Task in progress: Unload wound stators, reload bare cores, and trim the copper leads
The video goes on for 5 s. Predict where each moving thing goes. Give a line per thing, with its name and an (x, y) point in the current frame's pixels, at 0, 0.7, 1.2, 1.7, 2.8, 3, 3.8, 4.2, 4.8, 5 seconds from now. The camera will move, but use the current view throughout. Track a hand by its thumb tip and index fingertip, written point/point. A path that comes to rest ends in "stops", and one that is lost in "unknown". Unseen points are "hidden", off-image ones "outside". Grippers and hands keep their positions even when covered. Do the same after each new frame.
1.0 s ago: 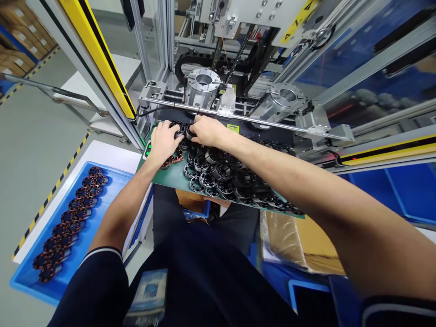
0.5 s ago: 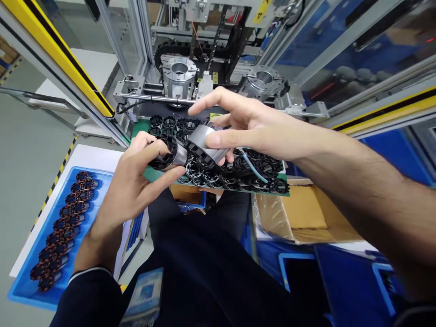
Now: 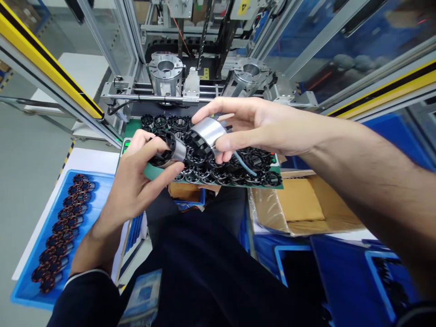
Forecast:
bare steel stator core: (206, 140) (256, 62) (255, 61) (252, 73) stops
bare steel stator core: (168, 150) (150, 142) (152, 140) (162, 141) (139, 151) (139, 153) (131, 156) (130, 157) (154, 57) (165, 62)
left hand: (177, 163)/(168, 163) (159, 160)/(137, 137) (159, 151)/(144, 135) (163, 143)/(155, 142) (134, 136)/(163, 143) (134, 139)/(161, 140) (165, 162)/(132, 149) (163, 160)/(135, 151) (121, 167)/(111, 166) (124, 166)/(121, 167)
right hand: (204, 146)/(185, 122) (251, 73)/(254, 52) (256, 72)/(250, 57) unknown

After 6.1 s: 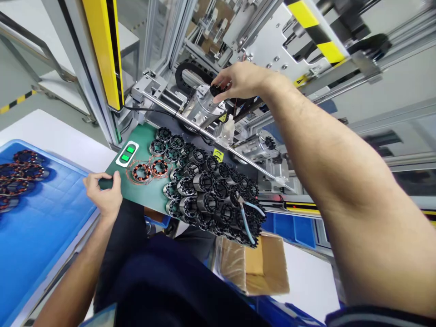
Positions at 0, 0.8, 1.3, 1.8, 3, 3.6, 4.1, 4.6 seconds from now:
copper-wound stator: (141, 173) (141, 173) (142, 173) (114, 179) (172, 291) (176, 289) (179, 268) (188, 270)
left hand: (116, 173)/(109, 180) (119, 171)/(113, 179) (144, 176)/(128, 165) (115, 171)/(103, 171) (177, 291)/(175, 265) (182, 294)/(178, 265) (187, 263)/(176, 249) (188, 294)/(192, 260)
right hand: (210, 106)/(212, 89) (189, 61)/(184, 64) (312, 77)/(267, 93) (277, 113)/(265, 113) (284, 269)/(285, 255) (198, 310)/(193, 307) (180, 310)/(178, 314) (188, 289)/(189, 288)

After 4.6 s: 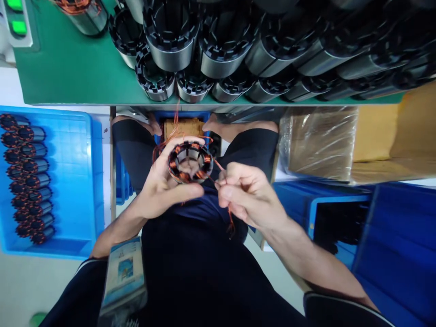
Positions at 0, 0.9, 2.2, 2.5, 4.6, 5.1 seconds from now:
copper-wound stator: (191, 163) (194, 191) (180, 185) (192, 196) (226, 204) (173, 200)
left hand: (208, 199)/(206, 150) (218, 207)/(213, 179) (213, 201)/(191, 164) (219, 214)/(203, 175) (221, 201)/(234, 210) (191, 227)/(186, 200)
right hand: (209, 192)/(220, 191) (217, 175)/(219, 181) (223, 187)/(221, 190) (219, 219)/(213, 201) (243, 221)/(244, 211) (254, 196)/(246, 198)

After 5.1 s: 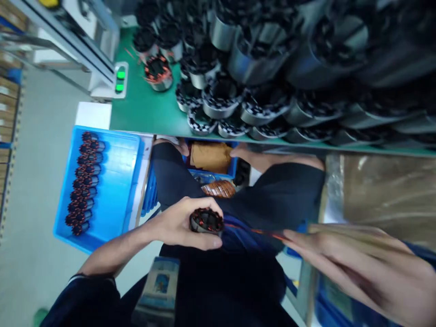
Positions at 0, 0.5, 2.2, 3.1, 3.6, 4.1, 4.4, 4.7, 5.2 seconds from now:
copper-wound stator: (206, 223) (122, 179) (153, 102) stops
copper-wound stator: (158, 73) (134, 56) (217, 203) (226, 196) (211, 200) (229, 217) (239, 235) (232, 238) (240, 216)
left hand: (219, 254)/(215, 225) (128, 182)/(126, 171) (238, 224)/(229, 182) (237, 224)/(241, 185) (238, 183)/(223, 169) (276, 188)/(252, 168) (286, 263)/(264, 186) (262, 286)/(262, 210) (272, 247)/(236, 192)
right hand: (293, 239)/(284, 239) (133, 90)/(141, 88) (256, 231)/(243, 201) (278, 213)/(263, 223) (296, 274)/(293, 282) (266, 270)/(253, 228) (268, 216)/(260, 221) (264, 206)/(258, 214) (253, 236)/(252, 223)

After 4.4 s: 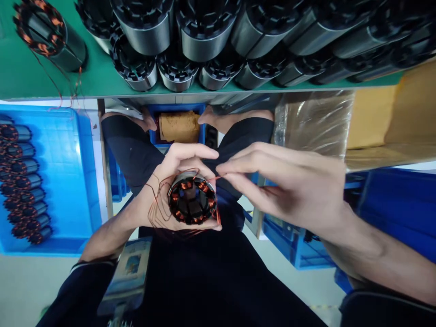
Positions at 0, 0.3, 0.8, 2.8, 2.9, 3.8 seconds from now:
copper-wound stator: (192, 199) (180, 205) (189, 180) (186, 198) (180, 193) (181, 189)
left hand: (233, 213)/(213, 141) (214, 240)/(207, 166) (218, 203)/(185, 154) (208, 210)/(196, 178) (208, 207)/(195, 175) (204, 201)/(195, 172)
right hand: (220, 172)/(213, 179) (220, 163)/(216, 172) (203, 196)/(207, 183) (226, 174)/(229, 169) (236, 170)/(236, 163) (215, 221)/(204, 197)

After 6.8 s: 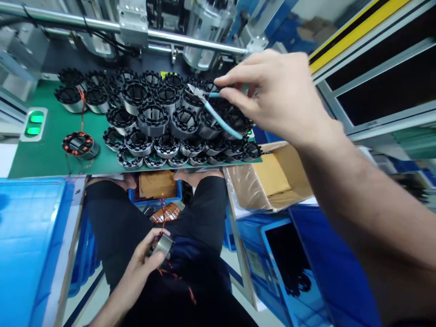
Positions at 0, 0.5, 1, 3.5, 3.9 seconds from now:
copper-wound stator: (161, 246) (141, 237) (155, 229) hidden (143, 192)
blue-handled cutting pliers: (215, 104) (215, 150) (214, 207) (165, 207) (153, 191)
left hand: (160, 246)/(166, 235) (151, 237)/(148, 218) (172, 236)/(164, 217) unknown

